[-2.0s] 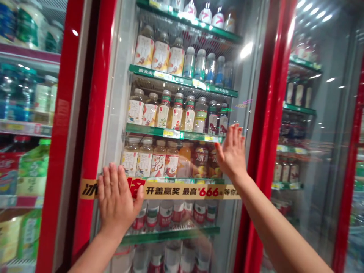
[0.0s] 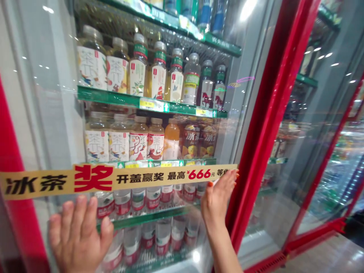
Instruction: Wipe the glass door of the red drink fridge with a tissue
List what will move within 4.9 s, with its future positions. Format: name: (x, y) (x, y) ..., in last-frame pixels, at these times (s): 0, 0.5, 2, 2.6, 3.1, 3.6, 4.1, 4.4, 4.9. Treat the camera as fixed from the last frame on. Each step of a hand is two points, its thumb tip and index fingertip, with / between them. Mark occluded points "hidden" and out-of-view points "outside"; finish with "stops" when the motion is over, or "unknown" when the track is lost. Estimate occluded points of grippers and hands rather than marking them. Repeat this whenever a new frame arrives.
white tissue: (217, 182) (210, 184) (111, 191) (117, 210) (93, 239) (39, 200) (27, 133) (80, 166) (70, 121)
left hand: (108, 220)/(92, 205) (106, 222)/(92, 206) (114, 250)/(108, 210) (140, 238)/(127, 207) (137, 249)/(118, 224) (108, 209)/(67, 187) (118, 175)/(56, 140) (122, 199)/(106, 156) (123, 155)/(75, 104)
right hand: (197, 187)/(220, 174) (195, 187)/(218, 174) (111, 227)/(109, 204) (192, 203)/(202, 185) (191, 209)/(198, 195) (189, 209)/(198, 194) (189, 209)/(199, 195) (201, 198)/(212, 184) (198, 184)/(210, 168)

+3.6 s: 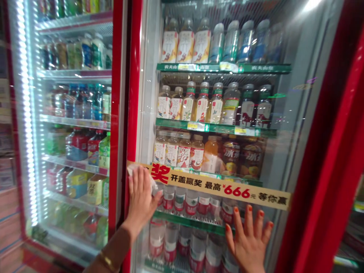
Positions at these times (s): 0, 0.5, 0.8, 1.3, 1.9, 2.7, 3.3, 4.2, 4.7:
white tissue: (141, 176) (143, 143) (158, 163) (158, 138) (191, 121) (216, 138) (254, 123) (157, 138) (158, 163)
left hand: (166, 194)/(151, 173) (174, 173)/(151, 147) (175, 189)/(170, 159) (178, 160)/(162, 130) (206, 162)/(198, 124) (210, 159)/(228, 143) (254, 162)/(268, 129) (173, 159)/(167, 137) (175, 186)/(162, 165)
right hand: (225, 223)/(236, 210) (226, 223)/(236, 211) (240, 216)/(251, 203) (236, 201)/(249, 187) (237, 200)/(254, 187) (240, 199)/(261, 187) (247, 204)/(273, 196) (231, 206)/(240, 193) (229, 205)/(237, 192)

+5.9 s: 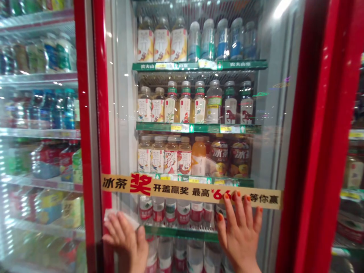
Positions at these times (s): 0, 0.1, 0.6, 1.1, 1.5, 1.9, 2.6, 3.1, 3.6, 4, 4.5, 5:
white tissue: (118, 218) (142, 203) (162, 213) (176, 218) (169, 210) (137, 202) (194, 228) (212, 222) (241, 208) (227, 182) (201, 220) (230, 248)
left hand: (146, 228)/(124, 218) (161, 223)/(143, 206) (179, 235)/(159, 210) (194, 249)/(176, 217) (184, 236)/(166, 210) (161, 218)/(139, 202) (208, 258)/(207, 226) (219, 256)/(227, 226) (231, 233)/(241, 216) (158, 204)/(152, 188) (163, 204)/(155, 188) (162, 204)/(156, 189)
right hand: (218, 212)/(226, 197) (219, 213)/(226, 198) (219, 213)/(226, 198) (219, 214)/(226, 198) (218, 213)/(225, 198) (220, 213)/(226, 198) (229, 220)/(234, 204) (245, 234)/(251, 214) (246, 259)/(250, 215) (196, 203)/(219, 185) (189, 236)/(194, 218) (204, 250)/(215, 239)

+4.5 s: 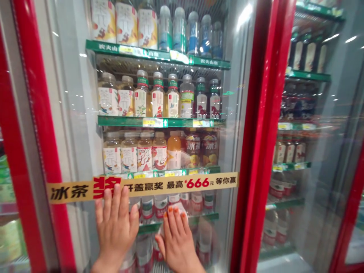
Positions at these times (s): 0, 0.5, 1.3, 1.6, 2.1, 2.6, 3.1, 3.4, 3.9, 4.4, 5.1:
white tissue: (177, 211) (202, 229) (193, 193) (218, 191) (202, 166) (188, 150) (187, 143) (161, 158) hidden hidden (206, 225)
left hand: (137, 205)/(126, 190) (136, 205)/(127, 191) (136, 206)/(127, 191) (137, 206)/(127, 191) (122, 224)/(109, 213) (123, 223)/(110, 212) (122, 225)/(108, 213) (123, 226)/(108, 213) (121, 228)/(106, 216) (121, 229)/(106, 217) (118, 248)/(109, 237)
right hand: (166, 229)/(170, 211) (181, 237)/(190, 225) (174, 209)/(190, 193) (204, 197)/(227, 184) (195, 172)/(215, 157) (178, 155)/(198, 139) (177, 146)/(199, 129) (145, 188)/(147, 163) (104, 187)/(97, 159) (147, 233)/(143, 213) (201, 229)/(218, 219)

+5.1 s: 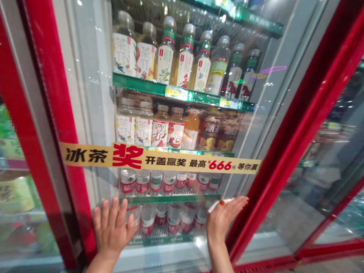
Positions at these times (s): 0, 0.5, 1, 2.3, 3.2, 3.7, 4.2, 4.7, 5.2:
white tissue: (222, 204) (232, 163) (249, 143) hidden (179, 117) (196, 105) (214, 93) (234, 80) (246, 133)
left hand: (131, 214)/(124, 204) (130, 214)/(126, 201) (127, 215)/(124, 204) (140, 159)/(133, 134) (129, 125)/(114, 89) (125, 139)/(100, 107) (122, 145)/(79, 122) (124, 146)/(93, 117) (128, 148)/(111, 119)
right hand: (214, 207)/(237, 200) (226, 162)/(252, 148) (237, 143)/(262, 129) (185, 184)/(190, 166) (172, 149)/(166, 117) (144, 129)/(115, 94) (96, 108)/(60, 75) (206, 106)/(227, 72) (230, 134)/(264, 116)

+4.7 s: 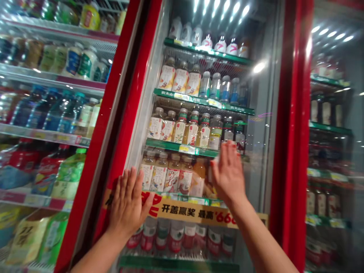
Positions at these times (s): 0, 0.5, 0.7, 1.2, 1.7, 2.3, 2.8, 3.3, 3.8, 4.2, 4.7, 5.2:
white tissue: (226, 148) (244, 185) (200, 192) (198, 245) (204, 261) (230, 261) (233, 244) (243, 222) (238, 228) (223, 254) (234, 234) (236, 230)
left hand: (150, 192)/(141, 173) (152, 193)/(149, 172) (152, 193)/(150, 172) (150, 194)/(149, 174) (149, 197)/(149, 176) (149, 196)/(149, 175) (150, 195)/(149, 175) (148, 213)/(146, 191) (143, 242)/(141, 224) (136, 252)/(138, 235) stops
right hand: (210, 162)/(221, 143) (232, 184)/(254, 172) (188, 213)/(200, 192) (195, 254)/(208, 235) outside/(200, 259) (223, 257)/(244, 246) (224, 243)/(250, 236) (229, 224)/(254, 215) (225, 227)/(251, 220) (213, 257)/(232, 239) (228, 231)/(249, 220) (231, 226)/(253, 216)

